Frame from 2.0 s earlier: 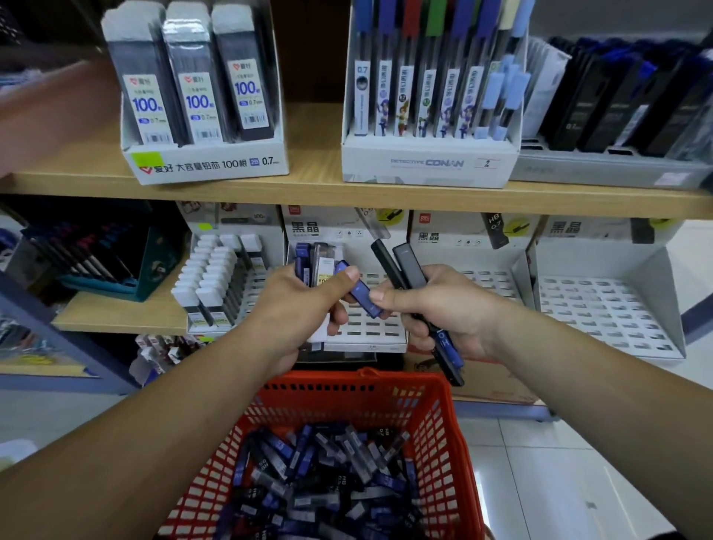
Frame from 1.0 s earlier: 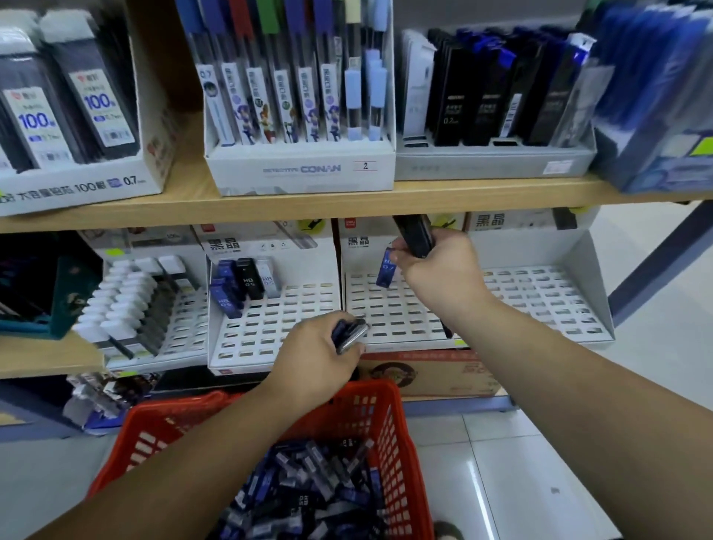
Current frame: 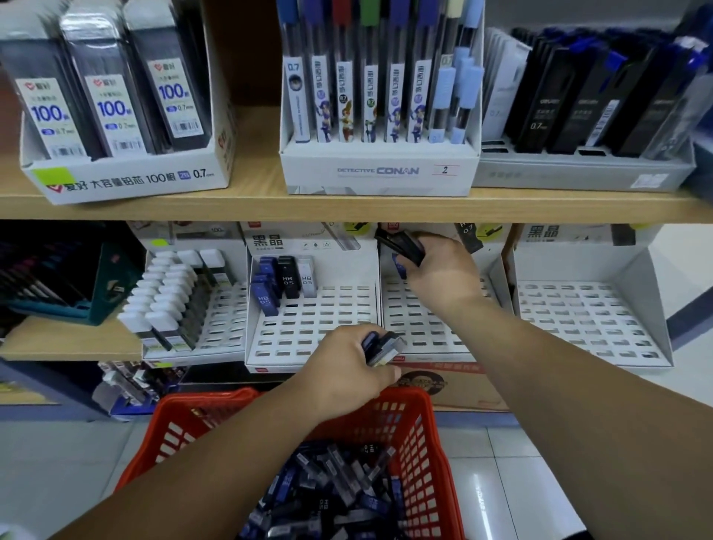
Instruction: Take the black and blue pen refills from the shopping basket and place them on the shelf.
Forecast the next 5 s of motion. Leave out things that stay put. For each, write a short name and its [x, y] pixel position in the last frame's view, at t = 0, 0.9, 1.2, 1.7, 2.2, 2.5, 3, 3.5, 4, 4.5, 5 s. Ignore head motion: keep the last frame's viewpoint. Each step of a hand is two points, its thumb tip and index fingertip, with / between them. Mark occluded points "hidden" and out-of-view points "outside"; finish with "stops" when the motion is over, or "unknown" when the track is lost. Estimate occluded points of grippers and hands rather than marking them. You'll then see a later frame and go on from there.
white-capped gray refill case: [387, 351] [385, 346] [369, 338] [293, 344] [270, 313] [274, 328] [206, 315] [203, 308] [205, 278] [204, 282] [199, 286]
black refill case: hidden hidden hidden [276, 307] [207, 272] [206, 270] [156, 322] [132, 352] [122, 329] [132, 334] [134, 334]
blue refill case: hidden hidden [347, 331] [255, 314] [186, 303] [186, 296] [128, 344] [112, 366] [101, 376] [100, 377] [84, 370]
black refill case: [409, 247] [407, 252] [401, 261] [357, 271] [324, 296] [292, 279] [254, 250] [230, 265] [216, 247] [212, 244] [201, 248]
black refill case: hidden hidden hidden [409, 363] [386, 374] [341, 371] [280, 350] hidden hidden hidden hidden
blue refill case: hidden hidden hidden [417, 355] [373, 358] [346, 360] [289, 344] hidden hidden hidden hidden
left hand: [400, 367]/[401, 350] [401, 362]/[399, 347] [396, 357]/[385, 346] [320, 326]/[308, 328] [249, 291]/[245, 292] [240, 280]/[245, 296] [180, 347]/[178, 344] [152, 371]/[152, 382] [152, 342]/[153, 354] [143, 349]/[137, 353] [130, 335]/[141, 347]
right hand: [403, 259]/[406, 264] [407, 265]/[403, 259] [398, 273]/[396, 275] [321, 304]/[333, 304] [290, 328]/[305, 325] [258, 320]/[268, 309] [216, 287]/[226, 274] [215, 285]/[208, 278] [204, 262]/[208, 253] [217, 261]/[207, 255] [205, 264]/[197, 257]

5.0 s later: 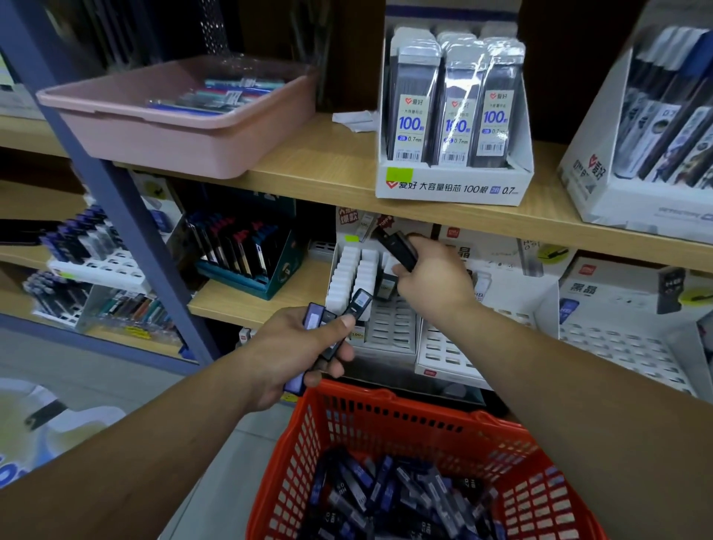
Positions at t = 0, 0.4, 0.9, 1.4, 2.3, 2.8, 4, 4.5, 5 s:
white-capped gray refill case: [388, 285] [391, 278] [389, 284] [388, 287] [396, 272] stops
black refill case: [350, 317] [349, 315] [350, 317] [352, 311] [478, 322] [499, 295] [469, 298] [486, 292] [486, 292]
black refill case: hidden hidden hidden hidden hidden hidden [424, 329] [479, 337] [497, 350]
blue refill case: [308, 340] [308, 340] [308, 338] [305, 334] [418, 320] [421, 335] [398, 349] [430, 335] [455, 307]
black refill case: [402, 252] [406, 249] [397, 253] [395, 249] [554, 291] [554, 270] [496, 277] [554, 296] [534, 302]
left hand: [353, 318]/[348, 330] [350, 317]/[346, 330] [351, 319]/[346, 329] [347, 328]/[344, 320] [459, 318]/[451, 334] [451, 339]/[446, 346] [435, 338]/[445, 324] [478, 327]/[486, 315] [494, 308]/[484, 335]
right hand: [400, 267]/[399, 259] [408, 267]/[405, 262] [400, 269]/[394, 257] [391, 266]/[392, 261] [508, 314]/[511, 313] [519, 278]/[527, 276] [472, 286]/[472, 288] [512, 319]/[508, 319] [496, 319]/[495, 319]

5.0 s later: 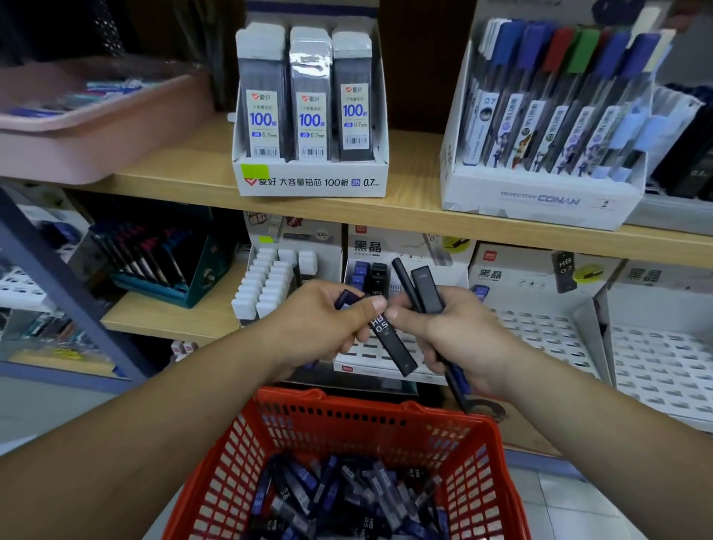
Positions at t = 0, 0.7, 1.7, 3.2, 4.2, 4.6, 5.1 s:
black refill case: [391, 341] [376, 293] [372, 293] hidden [377, 293] [377, 293] hidden
blue refill case: [345, 302] [333, 344] [341, 314] [350, 307] [358, 302] stops
black refill case: [427, 291] [413, 272] [406, 280] [376, 274] [463, 288] [420, 274] [400, 285]
black refill case: [457, 389] [433, 355] hidden hidden [471, 390] [462, 387] [451, 383]
blue refill case: [461, 380] hidden hidden hidden [480, 385] [471, 381] [459, 377]
left hand: [383, 299]/[373, 327] [341, 299]/[351, 325] [328, 302]/[332, 306] [328, 328]/[329, 315] [370, 333]/[362, 319] [358, 361]/[343, 344] [355, 348]/[344, 342]
right hand: [392, 310]/[393, 310] [388, 283]/[394, 269] [382, 290]/[388, 286] [356, 290]/[358, 293] [416, 309]/[422, 302] [397, 290]/[402, 284] [384, 294]/[380, 290]

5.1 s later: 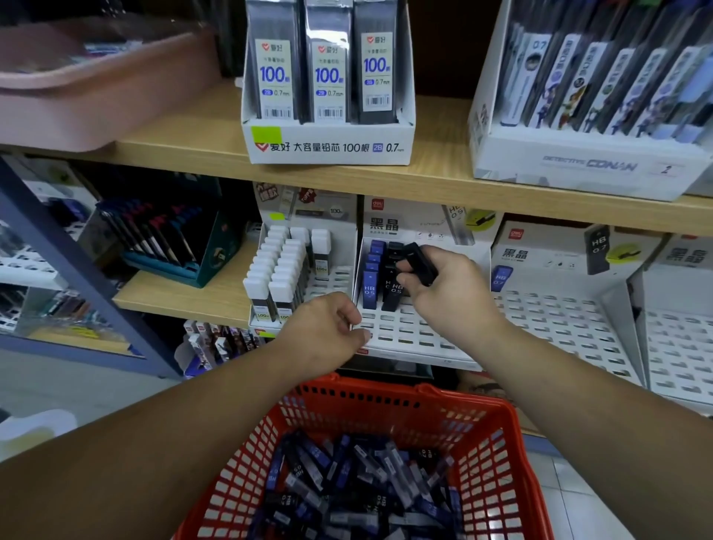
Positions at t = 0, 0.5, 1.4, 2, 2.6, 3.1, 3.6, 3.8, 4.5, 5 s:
black refill case: [420, 264] [403, 270] [386, 292] [358, 288] [392, 294] stops
translucent gray refill case: hidden hidden [397, 299] [410, 307] [431, 300] [447, 269] [441, 251] [485, 257] [426, 311] [417, 270]
black refill case: [475, 367] [463, 363] [487, 348] [494, 352] [504, 356] [476, 320] [454, 302] [410, 311] [343, 269] [341, 262]
blue refill case: [483, 361] [470, 357] hidden hidden hidden [488, 315] [472, 294] [445, 308] [381, 321] [385, 302]
left hand: [371, 330]/[360, 323] [373, 265]/[378, 255] [383, 307]/[378, 296] [358, 290]/[352, 284] [377, 281]/[383, 274] [392, 293]/[397, 292] [458, 330]/[459, 330] [423, 335]/[421, 325] [355, 289]/[355, 273] [335, 267]/[341, 291]
right hand: [403, 274]/[398, 269] [372, 300]/[384, 307] [423, 279]/[421, 262] [426, 280]/[425, 272] [452, 284]/[452, 272] [471, 257]/[472, 245] [473, 245]/[459, 239] [512, 243]/[503, 230] [392, 332]/[401, 329] [390, 279]/[384, 263]

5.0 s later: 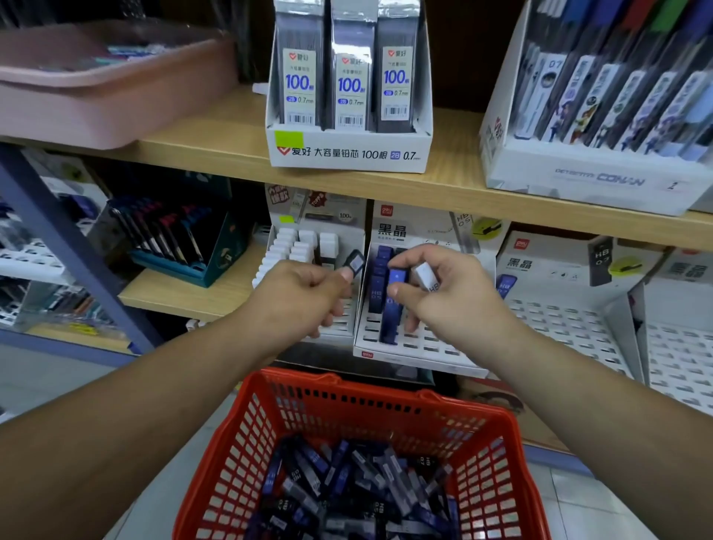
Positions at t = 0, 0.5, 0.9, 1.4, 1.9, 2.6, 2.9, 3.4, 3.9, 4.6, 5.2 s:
translucent gray refill case: [426, 276] [395, 274] [401, 276] [395, 286] [505, 341] [619, 329] [671, 342] outside [697, 349] outside [648, 307]
black refill case: [351, 266] [337, 318] [335, 317] [339, 309] [424, 307] [530, 296] [527, 287] [525, 285] [518, 289] stops
blue refill case: [393, 306] [371, 294] [375, 296] stops
left hand: [345, 270]/[350, 295] [339, 320]/[328, 323] [339, 326]/[328, 317] [347, 317]/[342, 305] [447, 330]/[425, 310] [535, 291]/[543, 283] [531, 278]/[543, 271] [528, 272]/[536, 268] [522, 279]/[520, 281] [664, 374]/[626, 363] [676, 393]/[632, 365]
right hand: [399, 284]/[394, 268] [375, 280]/[372, 273] [382, 283]/[380, 279] [371, 291]/[369, 280] [448, 293]/[443, 311] [612, 356]/[592, 327] [660, 371]/[650, 352] [683, 340]/[689, 341] [669, 340]/[669, 346] [700, 326]/[710, 334] [641, 321]/[649, 331]

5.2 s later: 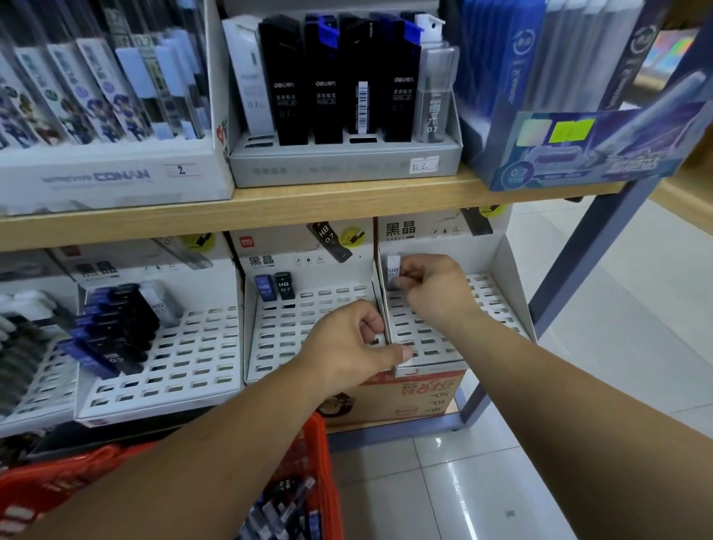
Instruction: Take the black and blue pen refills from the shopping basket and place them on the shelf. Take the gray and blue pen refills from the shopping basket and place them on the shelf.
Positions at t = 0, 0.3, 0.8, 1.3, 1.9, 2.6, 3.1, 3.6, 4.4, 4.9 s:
translucent gray refill cases: hidden hidden hidden [231, 513] [216, 525] outside outside outside outside [9, 425]
left hand: [412, 350]/[381, 333] [394, 355]/[374, 329] outside outside outside outside outside outside outside outside
right hand: [401, 284]/[403, 292] [405, 287]/[422, 303] outside outside/[255, 499] outside/[230, 531] outside outside outside outside outside

